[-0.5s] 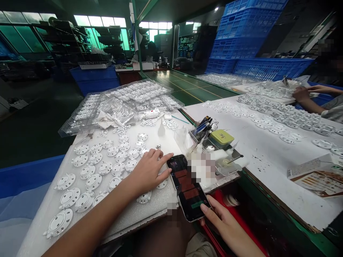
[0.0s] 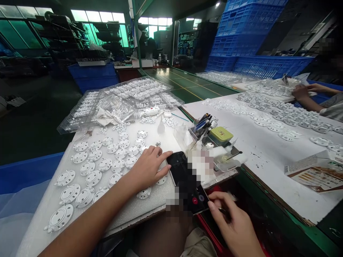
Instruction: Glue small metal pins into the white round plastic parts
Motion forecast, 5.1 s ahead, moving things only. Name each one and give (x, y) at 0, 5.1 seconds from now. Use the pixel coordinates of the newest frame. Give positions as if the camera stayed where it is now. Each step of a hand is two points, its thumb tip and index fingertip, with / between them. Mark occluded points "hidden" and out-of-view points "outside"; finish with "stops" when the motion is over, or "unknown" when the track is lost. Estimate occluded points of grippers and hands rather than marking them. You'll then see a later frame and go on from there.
right hand: (210, 203)/(209, 202) (210, 200)/(216, 186)

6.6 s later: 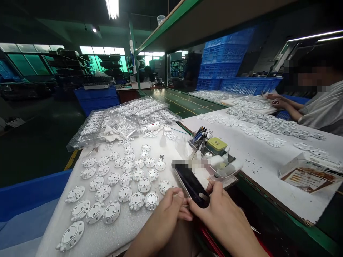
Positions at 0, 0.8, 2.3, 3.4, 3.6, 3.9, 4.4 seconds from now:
black smartphone: (191, 185) (132, 140) (136, 132) stops
metal tweezers: hidden (179, 123) (147, 128) (149, 130) (149, 129) (148, 130) (146, 130)
left hand: (179, 186)/(186, 191) (120, 135)/(137, 136) (128, 123)/(139, 126) stops
right hand: (193, 196)/(206, 192) (180, 112)/(170, 128) (147, 132)/(145, 128) (148, 133)/(146, 130) (148, 133)/(147, 130) (148, 133)/(146, 131) (144, 133)/(142, 137)

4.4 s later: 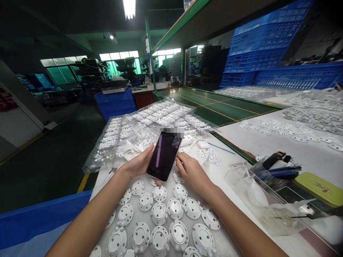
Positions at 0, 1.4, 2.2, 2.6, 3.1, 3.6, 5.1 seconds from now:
black smartphone: (164, 156) (163, 156) (161, 150) (154, 142) (191, 231) outside outside
metal tweezers: (178, 153) (180, 152) (186, 152) (234, 208) outside hidden outside
left hand: (154, 144)/(170, 149) (154, 145)/(170, 148) (150, 139)/(168, 145) (142, 132)/(160, 136) (175, 220)/(202, 205) outside outside
right hand: (176, 158)/(173, 162) (182, 159)/(174, 152) (192, 163)/(185, 151) (258, 248)/(261, 220) outside unknown

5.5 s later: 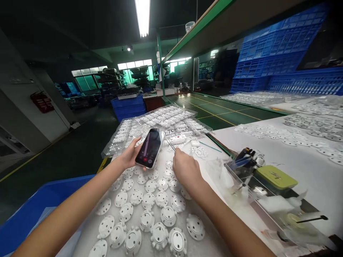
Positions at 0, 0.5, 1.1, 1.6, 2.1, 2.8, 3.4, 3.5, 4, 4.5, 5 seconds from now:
black smartphone: (150, 148) (156, 144) (156, 145) (157, 146) (157, 146) (154, 145) (154, 146) (155, 146) (155, 146) (157, 144) (179, 199)
metal tweezers: (173, 148) (172, 146) (172, 147) (174, 147) (173, 148) (173, 147) (172, 146) (173, 146) (173, 147) (196, 164) outside
left hand: (142, 139)/(154, 142) (149, 133)/(160, 139) (149, 134)/(161, 140) (151, 135)/(161, 140) (151, 135)/(161, 140) (148, 134)/(158, 139) (149, 134)/(159, 139) (149, 134)/(160, 139) (150, 135)/(160, 139) (150, 132)/(161, 136) (169, 180)/(188, 190)
right hand: (180, 161)/(177, 155) (170, 154)/(174, 153) (172, 154)/(175, 152) (174, 155)/(176, 152) (176, 155)/(176, 152) (173, 154)/(176, 152) (174, 156)/(175, 153) (174, 156)/(175, 153) (178, 156)/(178, 154) (208, 178)/(202, 176) outside

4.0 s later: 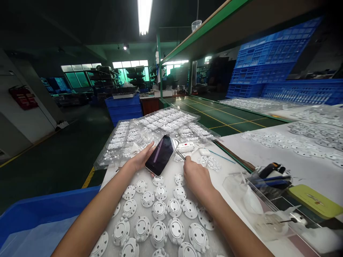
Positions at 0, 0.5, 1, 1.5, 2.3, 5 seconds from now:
black smartphone: (161, 155) (166, 154) (215, 249) outside outside hidden
metal tweezers: (182, 157) (227, 189) outside hidden outside hidden
left hand: (155, 142)/(166, 147) (159, 140)/(169, 145) (201, 221)/(222, 229) outside outside unknown
right hand: (189, 169)/(188, 165) (250, 213)/(237, 206) unknown

